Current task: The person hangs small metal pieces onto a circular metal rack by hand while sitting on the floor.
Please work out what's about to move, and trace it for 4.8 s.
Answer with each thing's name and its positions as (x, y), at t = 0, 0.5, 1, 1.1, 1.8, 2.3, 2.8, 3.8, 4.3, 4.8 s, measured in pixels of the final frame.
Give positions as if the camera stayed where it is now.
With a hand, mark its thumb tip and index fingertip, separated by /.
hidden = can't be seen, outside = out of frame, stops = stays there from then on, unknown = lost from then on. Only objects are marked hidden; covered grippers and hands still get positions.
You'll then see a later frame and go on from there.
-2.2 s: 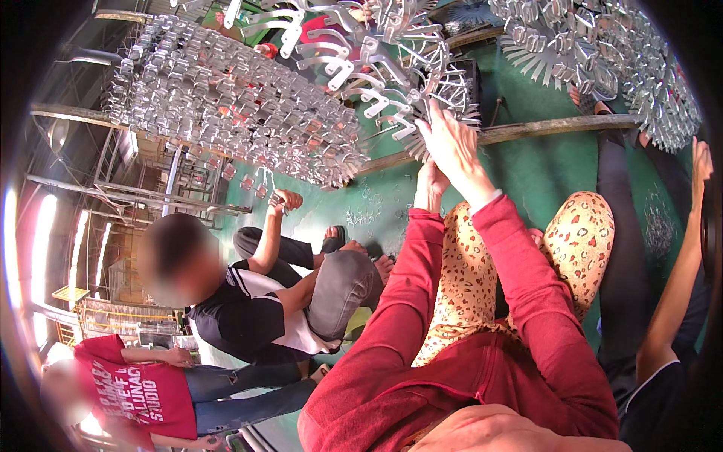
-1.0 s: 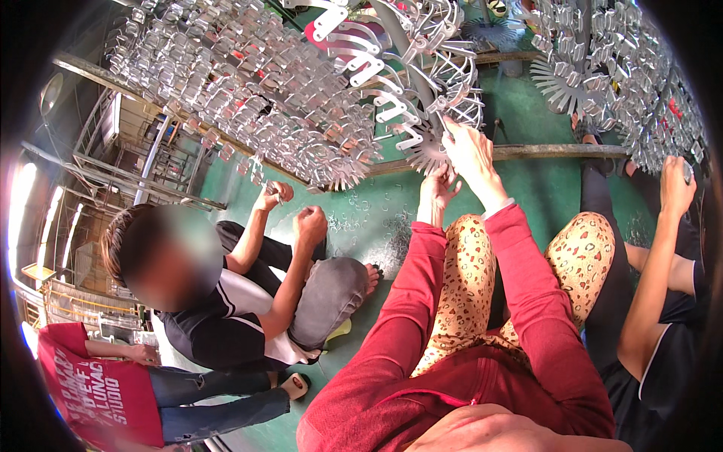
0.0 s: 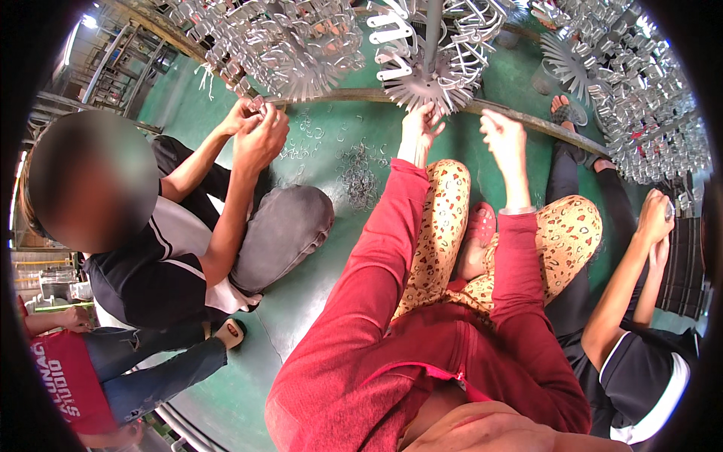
circular spoked metal rack: (427, 86) (420, 78) (396, 79) (392, 77) (393, 89) stops
chain of bent metal brackets: (465, 77) (470, 79) (470, 79) (467, 77) (456, 87) (459, 98) (472, 97) (461, 103) (476, 109) (471, 114)
small wire hook: hidden hidden hidden hidden hidden hidden (382, 220) (445, 136) (473, 131) (474, 135)
left hand: (428, 105)/(428, 104) (436, 109)/(436, 107) (436, 107)/(431, 104) (434, 107)/(428, 99) (435, 111)/(437, 112) (449, 125)/(451, 126) (379, 219)/(378, 217) (438, 140)/(441, 141) (468, 131)/(472, 130) (465, 136)/(471, 136)
right hand: (481, 116)/(483, 108) (458, 111)/(461, 112) (456, 109)/(462, 107) (453, 105)/(461, 109) (447, 114)/(452, 116) (455, 120)/(458, 114) (469, 115)/(474, 109) (467, 118)/(467, 113) (480, 126)/(475, 117) (474, 127)/(474, 125)

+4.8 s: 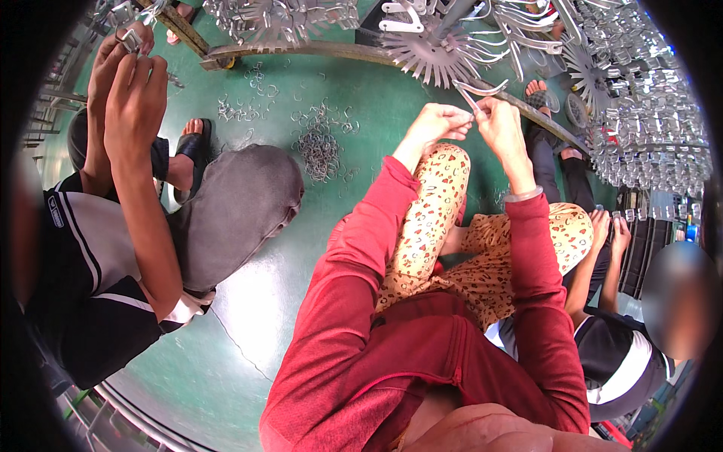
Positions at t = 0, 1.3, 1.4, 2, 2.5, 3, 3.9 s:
circular spoked metal rack: (435, 45) (430, 38) (431, 39) (447, 41) (458, 47) (467, 50) (439, 44)
chain of bent metal brackets: (474, 93) (466, 60) (467, 59) (478, 58) (455, 61) hidden hidden
small wire hook: (473, 115) (450, 81) (450, 80) (452, 81) hidden hidden hidden
left hand: (465, 116)/(468, 116) (437, 77)/(441, 77) (438, 77)/(442, 78) (441, 81)/(443, 81) (431, 76)/(432, 76) (426, 78)/(428, 77) (421, 76)/(426, 70)
right hand: (480, 109)/(478, 106) (460, 78)/(461, 73) (461, 79)/(462, 74) (461, 79)/(463, 77) (508, 180)/(515, 173) (500, 140)/(505, 140) (481, 49)/(485, 36)

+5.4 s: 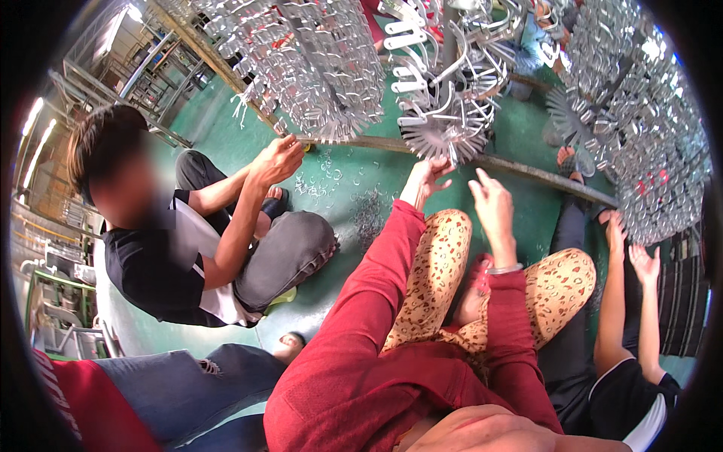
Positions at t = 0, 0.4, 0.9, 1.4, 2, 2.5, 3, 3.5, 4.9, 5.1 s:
circular spoked metal rack: (444, 131) (449, 134) (435, 144) (435, 144) (435, 144) (449, 135) (454, 135) (439, 129) (447, 133) (445, 137)
chain of bent metal brackets: hidden outside outside outside outside outside (472, 10) (429, 78) (417, 74) (429, 77)
left hand: (443, 158)/(443, 158) (442, 159)/(448, 159) (399, 84)/(394, 73) outside outside outside outside (422, 91)/(426, 83) (421, 106)/(414, 98) (411, 109)/(403, 102)
right hand: (473, 182)/(481, 169) (447, 162)/(456, 159) (591, 49)/(587, 27) unknown

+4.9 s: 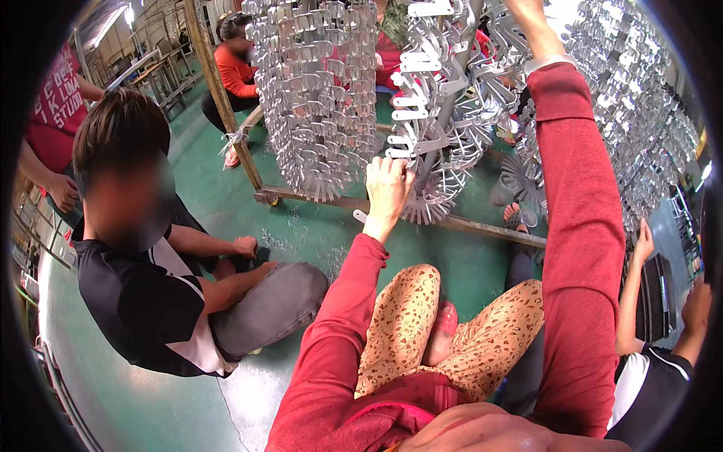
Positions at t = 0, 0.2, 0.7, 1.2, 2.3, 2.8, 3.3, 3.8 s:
chain of bent metal brackets: (424, 145) (419, 148) (424, 166) (423, 189) (417, 176) (425, 174) (424, 203) (428, 202)
left hand: (408, 172)/(404, 164) (398, 174)/(393, 167) (413, 176)/(406, 172) (417, 178)/(407, 171) (402, 218)/(403, 197) (417, 213)/(411, 208) (409, 206)/(403, 205) (414, 202)/(410, 196)
right hand: outside (513, 29)/(519, 34) (434, 98)/(440, 78) (443, 80)/(429, 68) (420, 187)/(421, 181) (426, 190)/(428, 182) (416, 222)/(420, 213) (418, 220)/(420, 216)

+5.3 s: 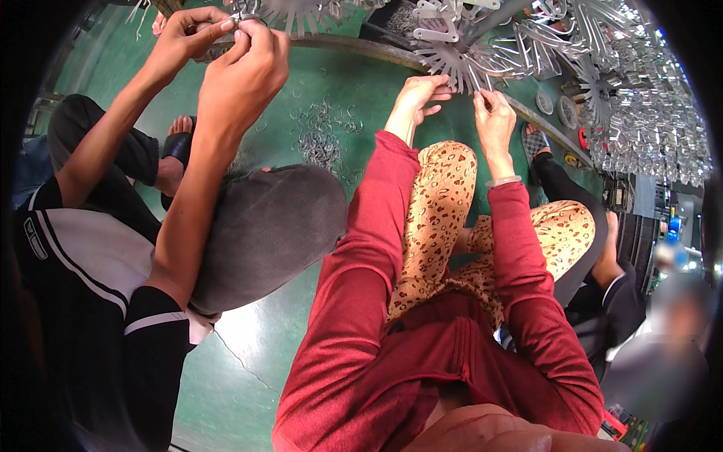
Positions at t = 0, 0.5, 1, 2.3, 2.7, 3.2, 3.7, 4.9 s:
circular spoked metal rack: (461, 56) (471, 69) (473, 68) (463, 49) (477, 55) (474, 66) stops
chain of bent metal brackets: (483, 79) (496, 87) (516, 81) (519, 82) (535, 93) (542, 92) hidden hidden
chain of bent metal brackets: hidden hidden hidden hidden hidden (542, 51) (545, 64) (550, 80)
left hand: (447, 78)/(448, 83) (462, 92)/(466, 95) (462, 91)/(467, 94) (480, 59)/(473, 56) (487, 66)/(479, 57) (548, 43)/(544, 28) (537, 37)/(531, 26) (527, 52)/(519, 42)
right hand: (479, 94)/(482, 90) (489, 104)/(492, 100) (491, 110)/(494, 112) (456, 112)/(455, 102) (462, 118)/(460, 106) (463, 113)/(462, 105) (572, 53)/(575, 51) (578, 87)/(594, 91)

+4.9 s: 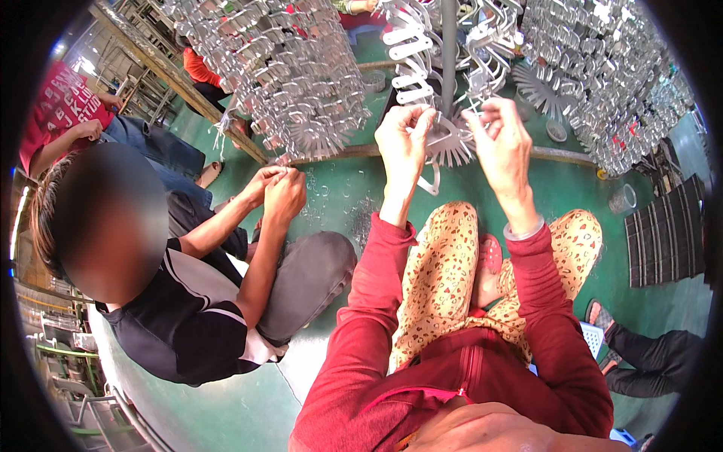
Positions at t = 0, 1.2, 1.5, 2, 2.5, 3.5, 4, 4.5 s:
chain of bent metal brackets: (452, 124) (445, 169) (446, 170) (431, 185) (438, 175) (442, 168) (432, 176) (436, 161)
small wire hook: hidden hidden hidden hidden (395, 253) (406, 211) (426, 160) (428, 137)
left hand: (431, 115)/(425, 111) (393, 268)/(391, 265) (400, 249)/(399, 248) (378, 242)/(377, 239) (395, 255)/(394, 254) (403, 216)/(402, 215) (427, 169)/(425, 163) (425, 140)/(425, 138)
right hand: (468, 116)/(485, 107) (462, 171)/(463, 160) (463, 172)/(463, 160) (450, 157)/(453, 152) (456, 156)/(458, 150) (459, 169)/(459, 154) (440, 166)/(440, 155) (462, 134)/(463, 115)

